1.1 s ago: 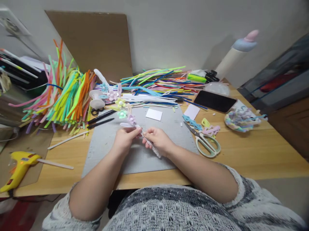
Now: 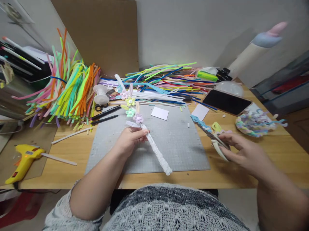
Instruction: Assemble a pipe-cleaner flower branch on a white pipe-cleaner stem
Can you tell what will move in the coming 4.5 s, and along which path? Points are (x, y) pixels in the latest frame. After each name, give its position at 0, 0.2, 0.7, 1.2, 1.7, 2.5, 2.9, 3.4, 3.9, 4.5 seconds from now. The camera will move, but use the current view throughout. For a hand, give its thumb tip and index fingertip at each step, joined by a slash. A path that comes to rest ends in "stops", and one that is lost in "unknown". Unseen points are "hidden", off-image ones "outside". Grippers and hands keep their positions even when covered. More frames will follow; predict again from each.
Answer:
white pipe-cleaner branch with pastel flowers: (139, 120) (140, 121) (143, 123) (146, 125) (146, 125) (146, 125) (144, 123) (144, 123) (147, 125) (149, 126)
white-handled scissors: (215, 139) (202, 143) (172, 141) (169, 141) (170, 142) (183, 133) (174, 140) (174, 139) (174, 141) (174, 143)
left hand: (149, 132)/(149, 134) (150, 134)/(150, 136) (152, 136)/(151, 139) (154, 137)/(155, 140) (154, 137)/(155, 140) (154, 138)/(153, 140) (152, 136)/(151, 139) (152, 136)/(151, 139) (153, 137)/(153, 140) (155, 140)/(153, 144)
right hand: (216, 148)/(214, 141) (198, 156)/(203, 139) (177, 147)/(177, 140) (175, 144)/(172, 139) (175, 142)/(174, 143) (184, 134)/(186, 136) (181, 139)/(180, 139) (180, 138)/(182, 140) (180, 138)/(183, 142) (181, 140)/(182, 143)

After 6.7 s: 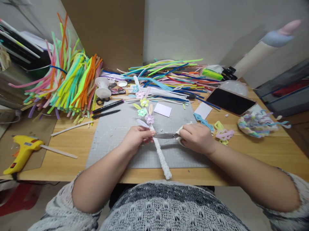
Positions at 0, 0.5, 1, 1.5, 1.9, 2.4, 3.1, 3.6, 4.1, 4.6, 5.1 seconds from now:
white pipe-cleaner branch with pastel flowers: (150, 120) (150, 119) (149, 118) (149, 118) (146, 115) (144, 118) (155, 121) (146, 113) (153, 113) (160, 116) (167, 113)
white-handled scissors: (177, 135) (181, 138) (204, 128) (198, 128) hidden hidden hidden (207, 137) stops
single white pipe cleaner: hidden hidden hidden hidden hidden hidden hidden (178, 104) (167, 144) (163, 147) (164, 143)
left hand: (156, 133)/(153, 137) (156, 133)/(155, 136) (156, 132)/(154, 135) (156, 131)/(153, 133) (151, 129)/(152, 130) (147, 139)/(146, 143) (157, 144)/(157, 147) (150, 130)/(151, 132) (157, 129)/(153, 132) (158, 130)/(156, 131) (161, 134)/(158, 128)
right hand: (184, 133)/(185, 136) (186, 134)/(189, 137) (200, 132)/(209, 132) (197, 126)/(205, 131) (156, 100)/(154, 97) (151, 96)/(149, 96) (156, 80)/(153, 82) (190, 116)/(197, 116) (160, 124)/(158, 123) (155, 127)/(157, 128) (160, 122)/(162, 124)

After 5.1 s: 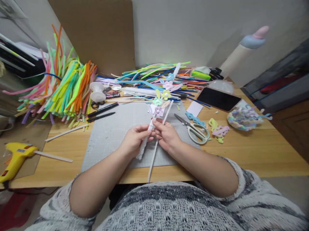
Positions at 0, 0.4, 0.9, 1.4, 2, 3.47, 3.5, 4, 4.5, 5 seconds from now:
white pipe-cleaner branch with pastel flowers: (158, 112) (151, 109) (155, 112) (156, 112) (157, 113) (161, 116) (163, 117) (166, 126) (148, 111) (159, 88)
single white pipe cleaner: (157, 141) (180, 127) (155, 127) (153, 129) (152, 129) (196, 132) (196, 130) (156, 83) (156, 98) (156, 125)
left hand: (154, 132)/(152, 127) (148, 127)/(146, 125) (150, 131)/(148, 127) (151, 130)/(150, 127) (150, 131)/(150, 129) (144, 129)/(146, 130) (145, 130)/(146, 131) (147, 136)/(149, 135) (132, 127)/(135, 123) (156, 129)/(153, 122)
right hand: (152, 120)/(154, 123) (186, 107)/(178, 107) (158, 126)/(155, 127) (157, 127)/(155, 128) (156, 129)/(155, 129) (158, 138)/(160, 139) (157, 138)/(159, 139) (128, 96)/(144, 105) unknown

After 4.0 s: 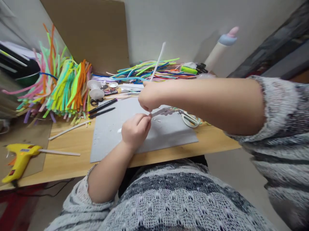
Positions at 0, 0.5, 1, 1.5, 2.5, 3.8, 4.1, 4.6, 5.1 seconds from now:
white pipe-cleaner branch with pastel flowers: (165, 111) (150, 97) (161, 73) (186, 88) (157, 84) (166, 103) (160, 74) (132, 67) (147, 83)
single white pipe cleaner: (153, 76) (156, 86) (160, 103) (178, 110) (153, 103) (158, 70) (150, 76) (134, 89) (139, 96)
left hand: (149, 121)/(151, 121) (138, 112)/(140, 108) (161, 105)/(157, 102) (179, 111)/(170, 108) (152, 103)/(152, 106) (148, 113)/(156, 106) (138, 100)/(141, 101) (133, 92)/(134, 93) (135, 98)/(136, 99)
right hand: (129, 88)/(144, 96) (124, 58)/(127, 71) (165, 107)/(155, 106) (180, 108)/(176, 107) (154, 103)/(153, 103) (132, 84)/(144, 88) (127, 78)/(129, 86) (137, 92)/(130, 91) (143, 102)/(143, 105)

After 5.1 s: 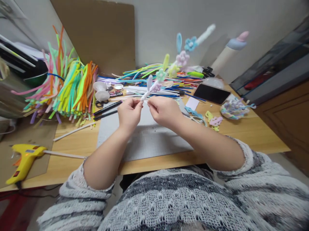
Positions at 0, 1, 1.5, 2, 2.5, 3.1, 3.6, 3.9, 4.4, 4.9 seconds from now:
white pipe-cleaner branch with pastel flowers: (155, 87) (148, 80) (147, 78) (148, 80) (170, 101) (166, 93) (172, 120) (182, 130) (191, 142) (160, 132)
single white pipe cleaner: (147, 100) (148, 99) (147, 96) (145, 100) (188, 76) (161, 121) (166, 148) (169, 157) (203, 121) (139, 114)
left hand: (143, 102)/(143, 103) (139, 98)/(139, 98) (145, 100)/(143, 102) (143, 100)/(142, 101) (150, 110)/(152, 111) (146, 109)/(146, 109) (166, 147)/(161, 144) (165, 152)/(162, 149) (162, 153)/(160, 155) (147, 148)/(144, 149)
right hand: (151, 106)/(150, 109) (151, 108)/(146, 109) (151, 99)/(147, 99) (150, 104)/(147, 107) (149, 95)/(158, 99) (175, 130)/(163, 127) (173, 154)/(167, 152) (175, 166)/(170, 166) (166, 143)/(167, 146) (152, 156)/(151, 149)

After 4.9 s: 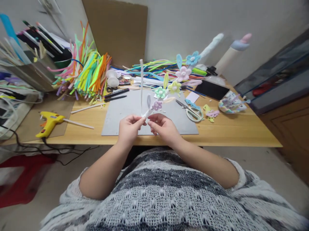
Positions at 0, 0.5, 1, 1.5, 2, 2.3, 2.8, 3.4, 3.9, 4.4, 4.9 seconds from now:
white pipe-cleaner branch with pastel flowers: (157, 106) (155, 113) (153, 121) (148, 126) (144, 126) (143, 126) (144, 126) (150, 118) (177, 97) (179, 97) (178, 100)
single white pipe cleaner: (142, 89) (145, 100) (144, 108) (140, 119) (137, 118) (138, 119) (138, 119) (139, 105) (162, 88) (164, 89) (163, 93)
left hand: (146, 118)/(144, 120) (142, 122)/(140, 124) (133, 123)/(134, 120) (92, 139)/(94, 136) (110, 142)/(106, 132) (110, 141)/(106, 131) (119, 144)/(120, 136) (126, 129)/(129, 133) (156, 114)/(158, 118) (162, 110)/(161, 116) (162, 113)/(160, 119)
right hand: (149, 123)/(149, 121) (140, 120)/(142, 127) (136, 124)/(139, 129) (131, 128)/(132, 132) (129, 129)/(130, 133) (129, 129)/(130, 133) (128, 128)/(130, 133) (133, 122)/(137, 125) (161, 107)/(163, 110) (167, 105)/(168, 107) (165, 109)/(166, 111)

